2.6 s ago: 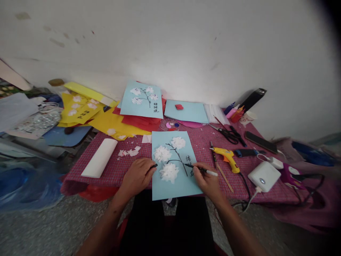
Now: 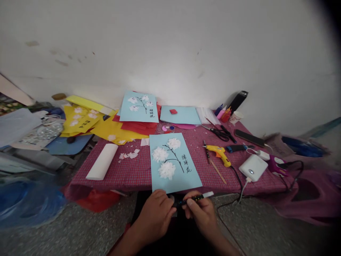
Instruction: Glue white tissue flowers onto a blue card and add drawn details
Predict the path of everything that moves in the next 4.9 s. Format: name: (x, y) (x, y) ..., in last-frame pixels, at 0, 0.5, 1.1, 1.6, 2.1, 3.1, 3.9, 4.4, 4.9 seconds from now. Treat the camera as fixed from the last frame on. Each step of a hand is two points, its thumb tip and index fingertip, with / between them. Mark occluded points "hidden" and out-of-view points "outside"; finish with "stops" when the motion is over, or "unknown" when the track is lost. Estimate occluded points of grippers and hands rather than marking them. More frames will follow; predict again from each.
blue card with white tissue flowers: (172, 162) (172, 162) (174, 163) (171, 181) (173, 186) (139, 101) (138, 104) stops
black marker with white end: (196, 198) (215, 190) (203, 163) stops
black marker cap: (178, 204) (202, 202) (207, 172) stops
left hand: (173, 208)/(173, 212) (159, 202)/(159, 212) (158, 189)/(160, 194) (149, 206)/(152, 204) (149, 196)/(153, 198) (122, 105)/(123, 107) (158, 140)/(159, 144) (163, 134)/(164, 137) (165, 136)/(166, 139)
right hand: (188, 199)/(185, 200) (211, 188)/(206, 194) (203, 175)/(203, 176) (202, 186)/(189, 195) (195, 193)/(189, 191) (151, 102)/(152, 102) (182, 129)/(182, 132) (182, 123)/(182, 120) unknown

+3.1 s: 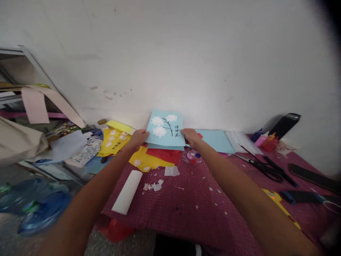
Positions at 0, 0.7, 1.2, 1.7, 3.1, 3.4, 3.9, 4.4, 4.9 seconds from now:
blank blue card sheet: (212, 140) (212, 140) (212, 140) hidden (209, 142) (236, 209) (213, 234) (210, 227) (209, 226)
small red folded paper: (200, 136) (200, 136) (200, 136) (200, 136) (200, 136) (200, 136) (200, 136) (199, 139) (197, 144)
left hand: (151, 133)/(151, 135) (187, 177)/(188, 180) (190, 166)/(192, 169) (193, 169)/(195, 172) (188, 161)/(190, 167) (196, 176)/(201, 183) (185, 209)/(187, 200) (185, 206)/(188, 201) (184, 206)/(187, 200)
right hand: (178, 129)/(178, 128) (214, 162)/(213, 164) (210, 151)/(210, 147) unknown

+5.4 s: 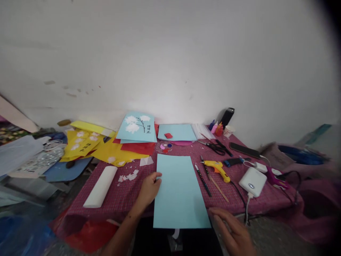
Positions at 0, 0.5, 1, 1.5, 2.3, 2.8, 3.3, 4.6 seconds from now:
blank blue card sheet: (178, 190) (179, 190) (179, 190) (179, 190) (181, 197) (188, 200) (187, 228) (116, 211)
left hand: (160, 179)/(162, 175) (158, 197)/(161, 188) (151, 184)/(153, 177) (151, 175)/(152, 179) (146, 187)/(147, 191) (151, 199)/(154, 193) (166, 219)/(167, 209) (101, 227)/(100, 217)
right hand: (216, 219)/(210, 212) (209, 193)/(206, 189) (205, 183)/(203, 178) (205, 183)/(204, 179) (205, 222)/(204, 230) (210, 217)/(210, 229) unknown

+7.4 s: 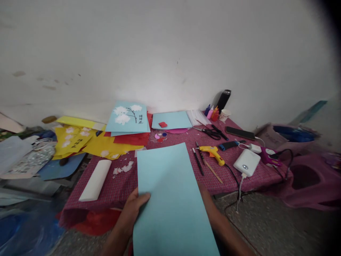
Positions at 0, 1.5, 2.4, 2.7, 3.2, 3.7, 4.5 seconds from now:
blank blue card sheet: (170, 199) (176, 164) (174, 162) stops
left hand: (152, 194)/(153, 187) (157, 169)/(158, 161) (164, 192)/(166, 183) (164, 191)/(164, 180) (164, 193)/(165, 180) (156, 190)/(160, 182) (97, 180)/(89, 169)
right hand: (186, 185)/(181, 183) (195, 177)/(196, 173) (198, 181)/(198, 176) (201, 185)/(200, 180) (176, 181)/(173, 173) stops

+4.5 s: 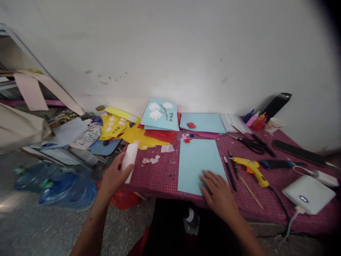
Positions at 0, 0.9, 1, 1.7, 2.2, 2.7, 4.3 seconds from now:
white tissue roll: (128, 161) (180, 215) (176, 214) (172, 222) (171, 222) (174, 221) hidden
white tissue sheet: hidden (200, 206) (200, 206) (198, 210) (202, 217) (202, 216) (219, 233)
left hand: (132, 165)/(126, 154) (171, 202)/(179, 193) (169, 200)/(178, 196) (169, 204)/(174, 190) (167, 201)/(173, 189) (173, 202)/(176, 191) unknown
right hand: (203, 187)/(200, 179) (210, 201)/(208, 211) (216, 199)/(215, 209) (214, 202)/(209, 200) (229, 213)/(218, 209) (214, 204)/(210, 205) (231, 220)/(224, 220)

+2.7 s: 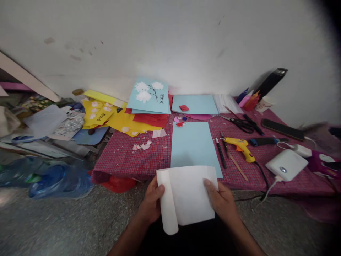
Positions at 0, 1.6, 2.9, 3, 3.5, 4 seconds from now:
white tissue roll: (167, 201) hidden (118, 150) stops
white tissue sheet: (193, 194) (209, 205) (188, 127) stops
right hand: (205, 182)/(201, 183) (220, 194)/(213, 195) (199, 125)/(196, 127) stops

